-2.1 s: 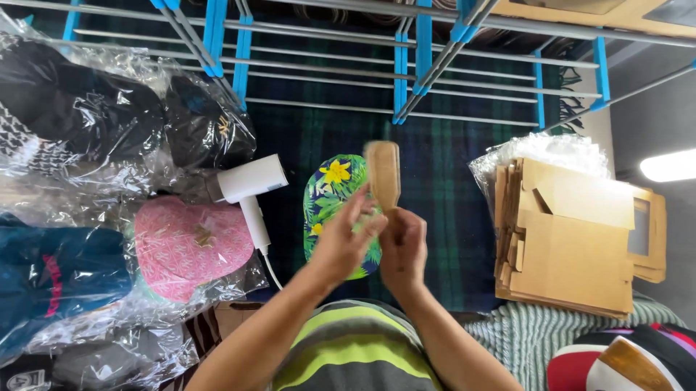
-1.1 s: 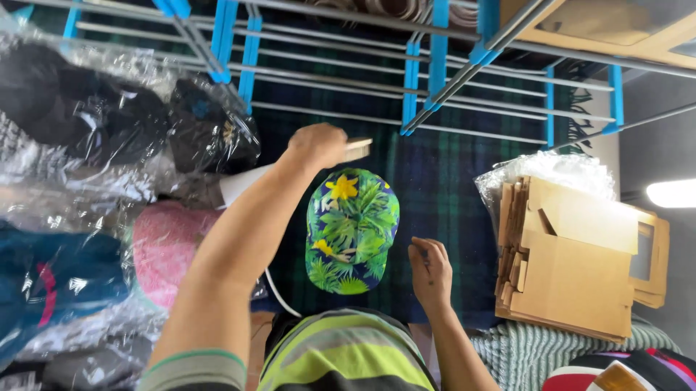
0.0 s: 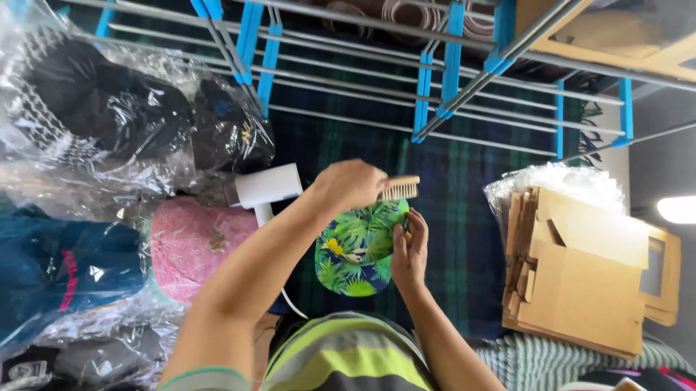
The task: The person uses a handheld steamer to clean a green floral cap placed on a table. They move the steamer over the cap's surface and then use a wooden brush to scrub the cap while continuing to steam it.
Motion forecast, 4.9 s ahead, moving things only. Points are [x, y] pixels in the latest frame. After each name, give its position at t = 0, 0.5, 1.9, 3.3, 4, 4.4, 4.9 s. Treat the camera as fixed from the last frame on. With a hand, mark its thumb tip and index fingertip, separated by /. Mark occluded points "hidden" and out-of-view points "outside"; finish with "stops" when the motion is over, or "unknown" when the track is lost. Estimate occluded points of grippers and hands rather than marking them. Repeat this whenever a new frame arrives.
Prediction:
wooden brush: [396, 187] [367, 174] [307, 229] [341, 211] [340, 218] [382, 163] [418, 235]
green floral cap: [360, 238] [357, 236] [357, 235] [362, 234] [370, 226] [363, 237] [360, 228]
left hand: [386, 187]/[377, 197] [354, 183]/[353, 171] [305, 244]/[296, 229] [328, 230]/[324, 207] [354, 247]/[340, 229] [337, 249]/[318, 225] [324, 256]/[320, 247]
right hand: [400, 228]/[410, 216] [397, 228]/[408, 207] [399, 221]/[407, 200] [396, 219]/[408, 199] [366, 263]/[364, 233] [406, 184]/[401, 178] [418, 261]/[411, 253]

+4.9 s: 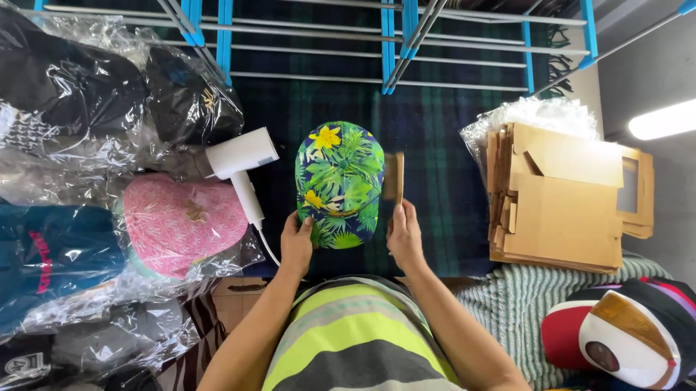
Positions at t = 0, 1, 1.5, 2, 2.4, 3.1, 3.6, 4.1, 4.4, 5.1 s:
wooden brush: [397, 182] [374, 233] [371, 236] [370, 221] [351, 212] [407, 203] [407, 184] [336, 206] [277, 203] [325, 228]
left hand: [308, 217]/[303, 210] [302, 219]/[303, 215] [303, 220]/[304, 216] [303, 219]/[304, 215] [303, 219]/[305, 215] [301, 220]/[304, 216] [302, 228]/[295, 223] [342, 222]/[317, 196] [286, 214]/[274, 207] [324, 241]/[314, 222]
right hand: [400, 207]/[392, 201] [385, 255]/[388, 254] [389, 251]/[394, 239] [395, 222]/[402, 219] [367, 227]/[374, 221] [413, 225]/[415, 220] [401, 219]/[399, 217] [379, 204]/[376, 204] [377, 178]/[382, 167] [378, 179]/[385, 167]

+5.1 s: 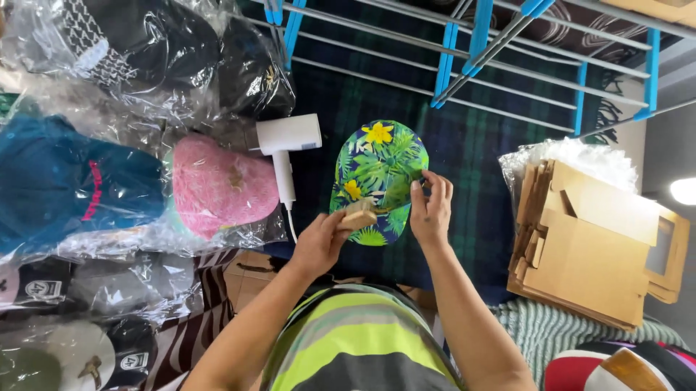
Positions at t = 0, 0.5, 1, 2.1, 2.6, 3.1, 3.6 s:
wooden brush: [357, 219] [335, 163] [334, 199] [449, 168] [458, 199] [461, 200] hidden
green floral cap: [378, 182] [380, 180] [381, 177] [376, 183] [376, 183] [380, 173] [391, 109]
left hand: [350, 233]/[345, 212] [334, 174]/[323, 164] [329, 210]/[323, 207] [331, 221]/[330, 212] [332, 186]/[329, 177] [347, 141]/[344, 143] [355, 78]/[360, 89]
right hand: [417, 183]/[425, 173] [415, 182]/[424, 171] [352, 236]/[354, 212] [453, 189]/[455, 188] [436, 205]/[447, 201] [429, 152]/[418, 152] [447, 84]/[430, 97]

